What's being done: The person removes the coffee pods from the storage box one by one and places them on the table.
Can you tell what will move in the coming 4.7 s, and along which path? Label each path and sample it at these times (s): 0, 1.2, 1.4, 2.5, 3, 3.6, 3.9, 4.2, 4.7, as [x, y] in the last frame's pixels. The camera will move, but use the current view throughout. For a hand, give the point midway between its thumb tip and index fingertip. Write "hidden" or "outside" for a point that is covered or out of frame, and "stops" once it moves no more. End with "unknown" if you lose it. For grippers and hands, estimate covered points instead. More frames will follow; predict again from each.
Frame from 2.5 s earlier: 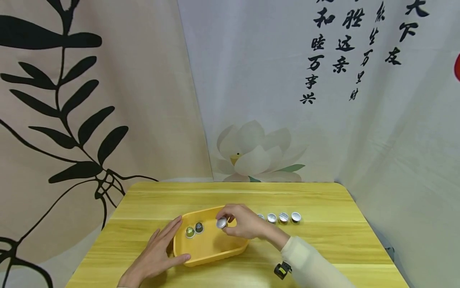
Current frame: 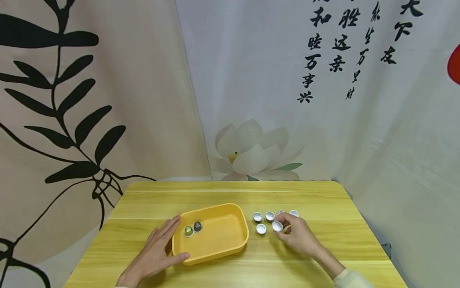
right hand: [270, 228] [267, 229] [268, 228] [268, 229] [268, 226] [263, 216] [256, 212] [243, 212] [224, 213]

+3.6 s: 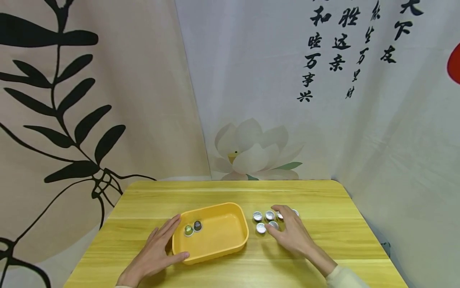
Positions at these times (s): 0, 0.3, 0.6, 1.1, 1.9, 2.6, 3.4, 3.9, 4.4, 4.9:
dark gray coffee pod: [198, 226] [198, 226] [198, 226] [198, 226] [198, 226] [198, 226] [200, 230] [203, 234] [205, 229] [207, 228]
right hand: [263, 215] [256, 212] [243, 211] [224, 212] [201, 216] [192, 225] [194, 234] [199, 238] [200, 232] [201, 230]

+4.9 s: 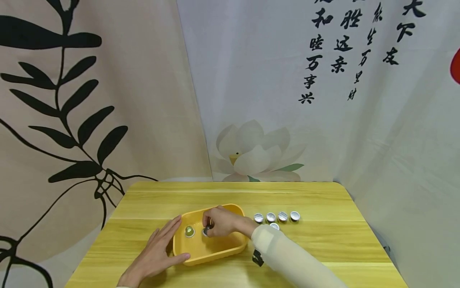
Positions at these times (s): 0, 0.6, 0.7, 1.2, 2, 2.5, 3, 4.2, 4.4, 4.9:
dark gray coffee pod: [208, 230] [211, 222] [212, 222] [222, 218] [245, 215] [266, 216] [282, 219] [290, 226] stops
right hand: [202, 231] [203, 221] [204, 221] [215, 218] [238, 216] [257, 218] [274, 221] [284, 227] stops

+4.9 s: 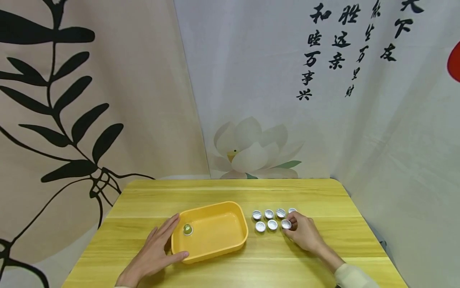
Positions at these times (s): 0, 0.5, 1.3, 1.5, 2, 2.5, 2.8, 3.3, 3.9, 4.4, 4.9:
right hand: [280, 226] [278, 225] [279, 224] [278, 224] [279, 221] [280, 211] [270, 208] [243, 209] [218, 214] [200, 217] [188, 224]

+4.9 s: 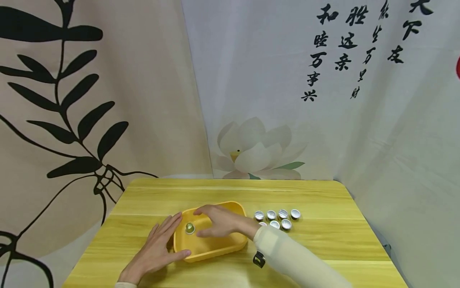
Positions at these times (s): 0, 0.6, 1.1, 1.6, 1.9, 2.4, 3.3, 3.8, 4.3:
green-gold coffee pod: [190, 228] [190, 228] [189, 229] [191, 233] [192, 233] [196, 229] [208, 223] [220, 218] [229, 216]
right hand: [191, 223] [185, 227] [182, 231] [186, 237] [187, 239] [190, 233] [203, 224] [212, 217] [222, 217]

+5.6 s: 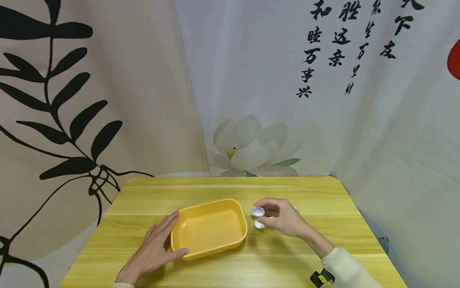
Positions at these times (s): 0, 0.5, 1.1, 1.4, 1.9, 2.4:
green-gold coffee pod: [258, 212] [282, 211] [298, 217] stops
right hand: [251, 213] [274, 213] [290, 217] [291, 220] stops

